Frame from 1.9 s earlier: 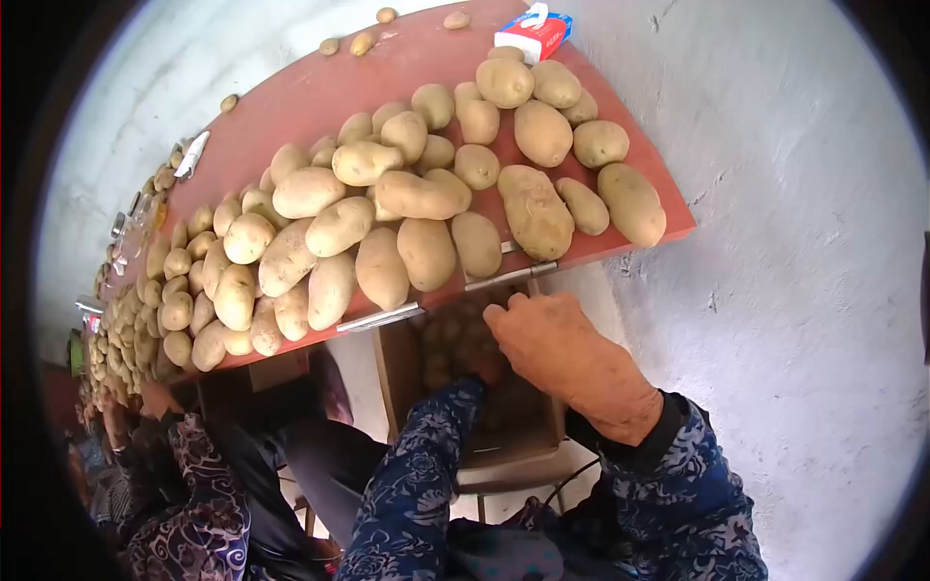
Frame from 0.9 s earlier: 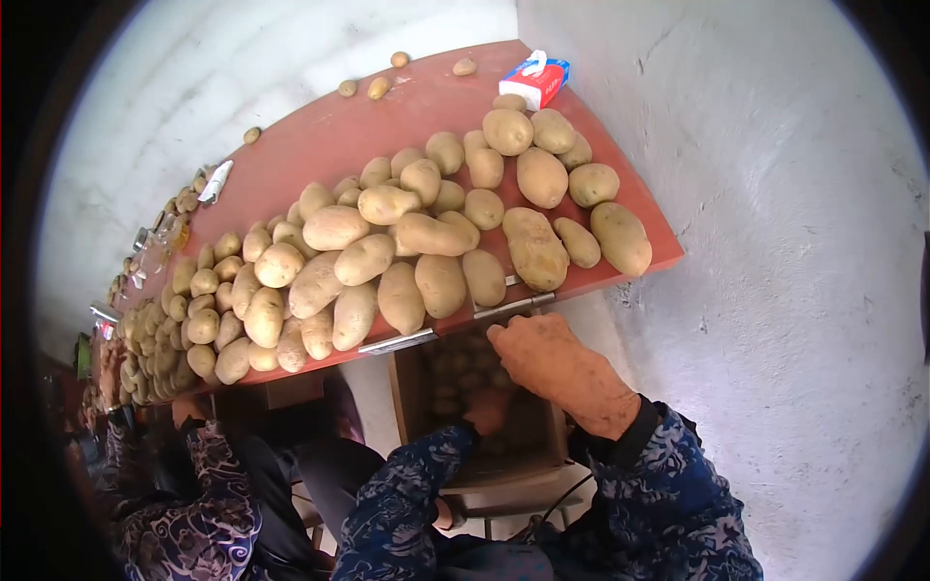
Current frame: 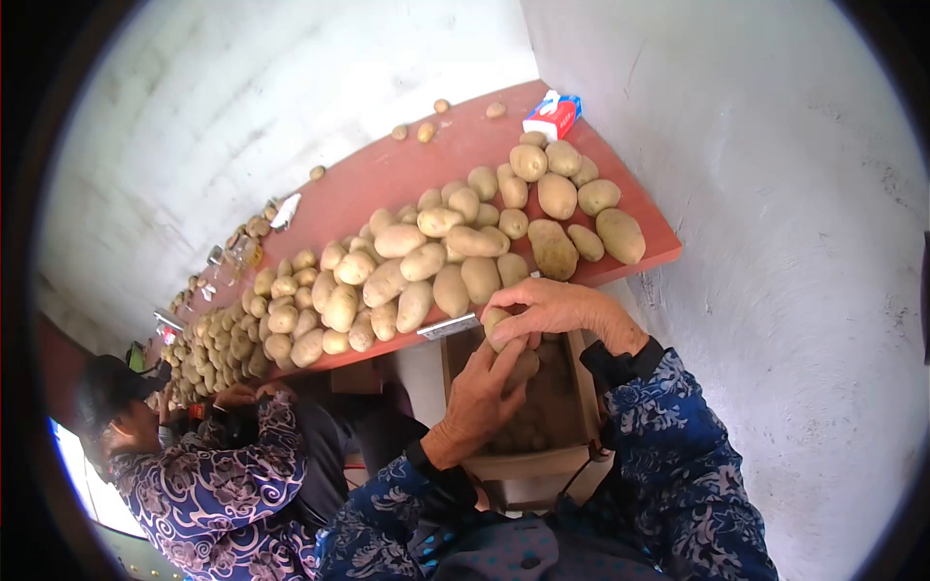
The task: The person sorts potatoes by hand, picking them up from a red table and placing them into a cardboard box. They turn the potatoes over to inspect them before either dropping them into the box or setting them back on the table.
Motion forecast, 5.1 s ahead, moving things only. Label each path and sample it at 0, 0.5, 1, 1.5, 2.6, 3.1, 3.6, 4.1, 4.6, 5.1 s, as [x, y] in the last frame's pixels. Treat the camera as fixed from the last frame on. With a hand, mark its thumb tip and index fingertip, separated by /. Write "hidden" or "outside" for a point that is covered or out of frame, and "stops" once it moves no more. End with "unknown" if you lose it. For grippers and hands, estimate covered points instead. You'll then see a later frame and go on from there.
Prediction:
large oval tan potato: [520, 366] [452, 294] [391, 270] [412, 269] [392, 240] stops
medium brownish oval potato: [497, 325] [543, 259] [541, 247] hidden [502, 203] [493, 213] stops
left hand: [521, 385]/[523, 334] [420, 285]/[445, 262] [332, 269]/[365, 255] [349, 264]/[368, 255] [365, 254]/[392, 242] [319, 260]/[344, 249] [323, 265]/[347, 254] [324, 267]/[348, 255] [325, 271]/[349, 260] [334, 268]/[357, 261]
right hand: [497, 333]/[495, 329] [539, 222]/[516, 238] [507, 265]/[519, 221] [489, 222]/[496, 183] [477, 237]/[490, 176] [492, 229]/[484, 200] [476, 379]/[472, 368] [521, 354]/[525, 350] [532, 357]/[534, 348] [547, 375]/[550, 372]

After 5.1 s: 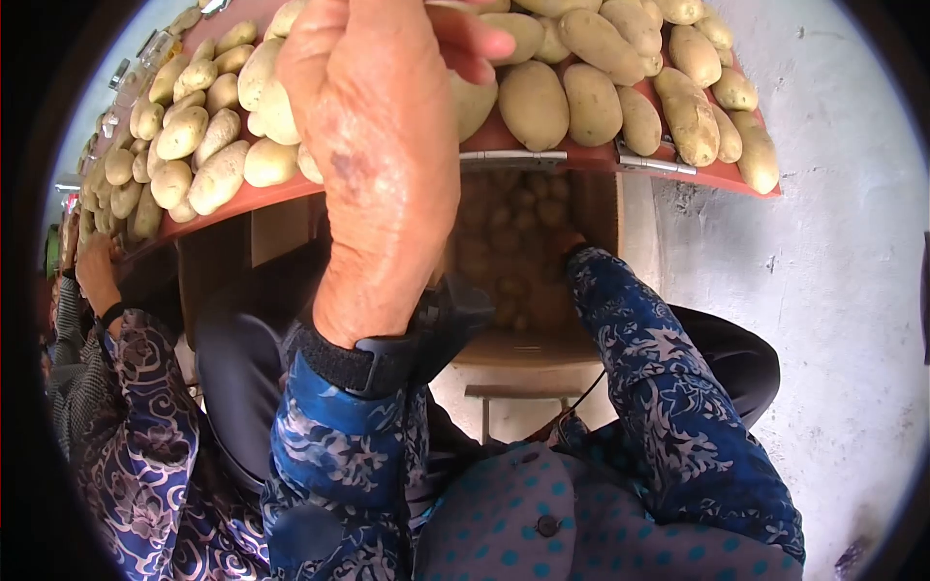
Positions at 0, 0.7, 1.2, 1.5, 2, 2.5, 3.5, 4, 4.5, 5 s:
small oblong potato: hidden hidden hidden hidden hidden hidden hidden hidden [569, 288] [674, 96]
left hand: outside outside outside outside outside outside outside outside/[640, 7] [641, 22]/[655, 49] [666, 89]/[652, 95]
right hand: [541, 237]/[542, 234] [534, 302]/[536, 297] [538, 285]/[539, 283] [539, 310]/[539, 294] unknown

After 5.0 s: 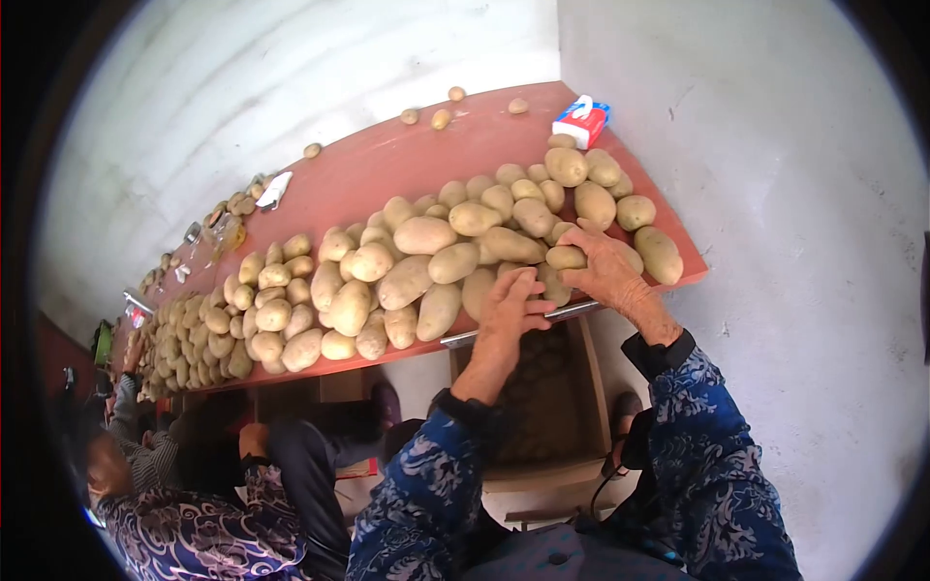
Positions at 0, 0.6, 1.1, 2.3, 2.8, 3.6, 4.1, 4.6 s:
small round potato: hidden [622, 220] [568, 215] stops
left hand: [528, 271]/[535, 272] [531, 270]/[537, 270] [506, 271]/[525, 273] [402, 258]/[427, 254] [384, 260]/[407, 263] [365, 273]/[388, 273] [367, 283]/[391, 275] [373, 284]/[391, 279]
right hand: [568, 275]/[567, 247] [621, 213]/[628, 184] [579, 204]/[583, 175] [538, 410]/[533, 394] [528, 414]/[522, 399] [493, 393]/[490, 385] [489, 402]/[485, 390] [497, 403]/[496, 398]

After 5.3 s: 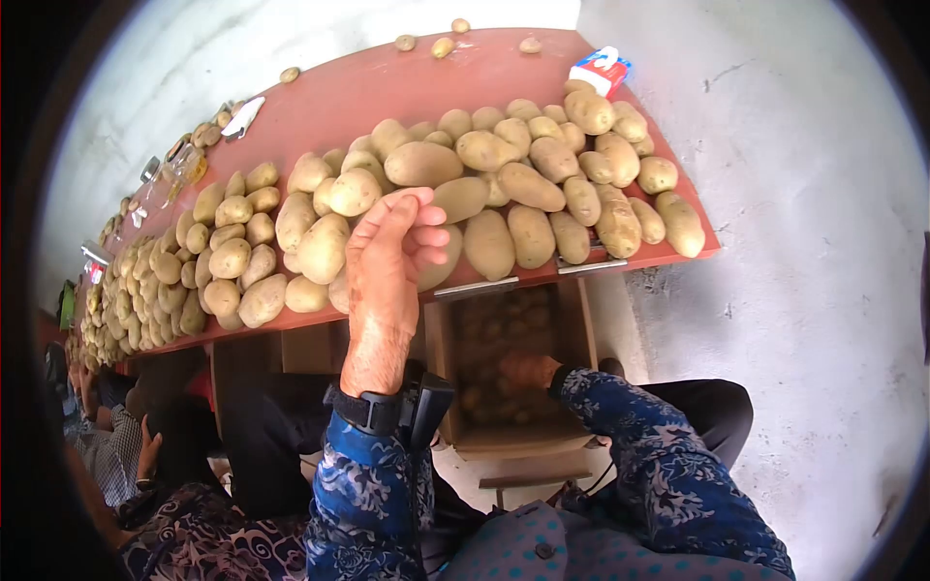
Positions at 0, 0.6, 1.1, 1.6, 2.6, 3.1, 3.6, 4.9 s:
smooth pale oval potato: hidden [557, 246] [603, 114] [584, 137] stops
yellowish oblong potato: hidden hidden hidden hidden hidden hidden [521, 407] [669, 164]
left hand: [406, 198]/[427, 195] [390, 189]/[408, 183] [355, 194]/[371, 183] [352, 192]/[371, 181] [356, 197]/[380, 192] [365, 195]/[390, 190] [400, 185]/[423, 183] [396, 182]/[416, 180]
right hand: [507, 384]/[505, 373] [569, 288]/[560, 221] [596, 152]/[597, 114] [542, 320]/[526, 300] [470, 387]/[467, 375] [478, 399]/[467, 377] [521, 412]/[521, 392] [673, 168]/[682, 141]

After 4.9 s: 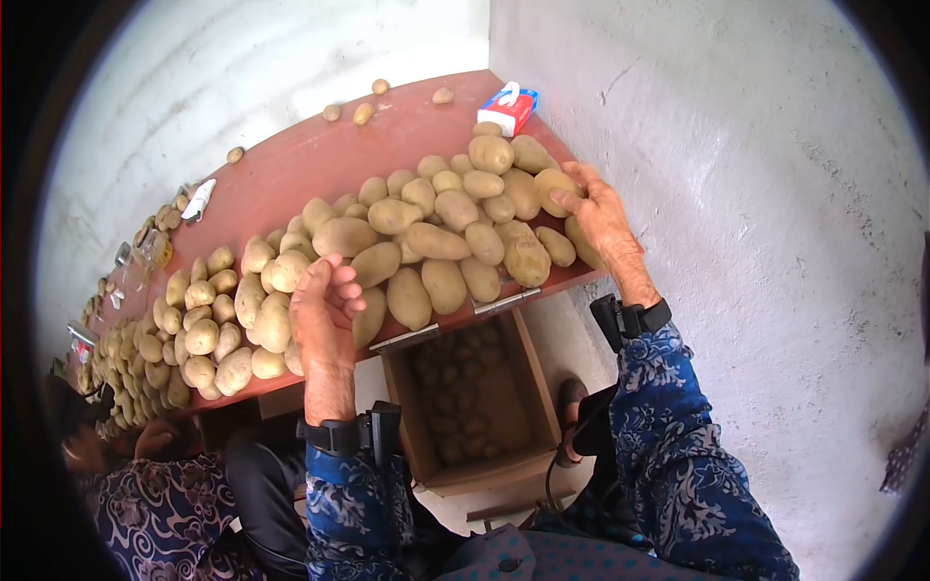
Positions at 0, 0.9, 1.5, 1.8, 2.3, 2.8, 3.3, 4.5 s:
yellowish oblong potato: [557, 192] [546, 204] [540, 216] [539, 211] [532, 204] [530, 196] [533, 203] [537, 214]
right hand: [559, 195]/[568, 166] [549, 209]/[552, 178] [549, 233]/[549, 196] [545, 228]/[551, 192] [533, 225]/[548, 199] [533, 217]/[545, 186] [531, 212]/[535, 184] [461, 395]/[460, 391]

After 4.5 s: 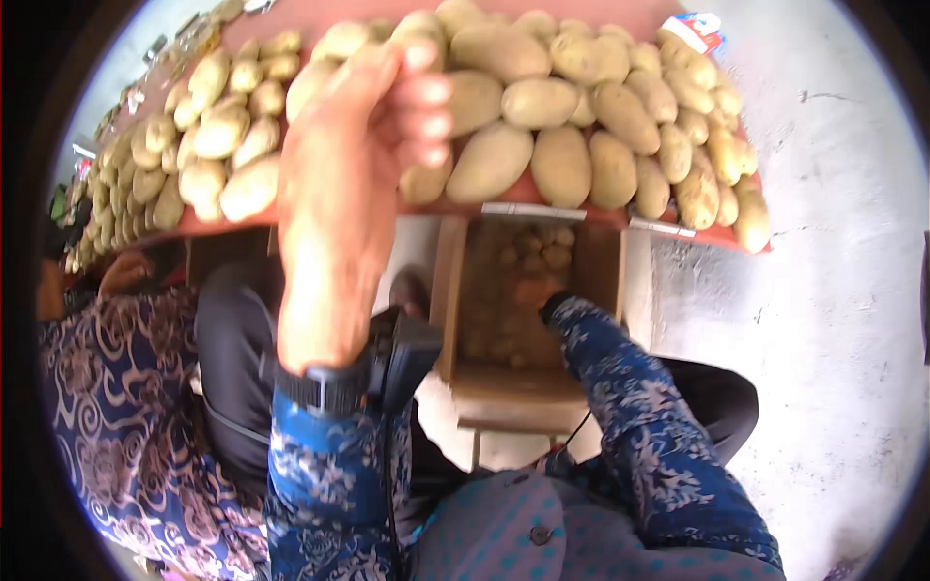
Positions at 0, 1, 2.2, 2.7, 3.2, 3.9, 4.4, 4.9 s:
small tan potato: hidden [510, 328] [702, 92] [720, 94] stops
left hand: [381, 53]/[423, 57] [455, 54]/[493, 66] unknown
right hand: [510, 290]/[509, 284] [512, 335]/[522, 320] [727, 112]/[742, 88] [765, 106]/[789, 78] [567, 280]/[582, 275] [541, 288]/[540, 269] [498, 255]/[498, 250] [491, 260]/[494, 254]

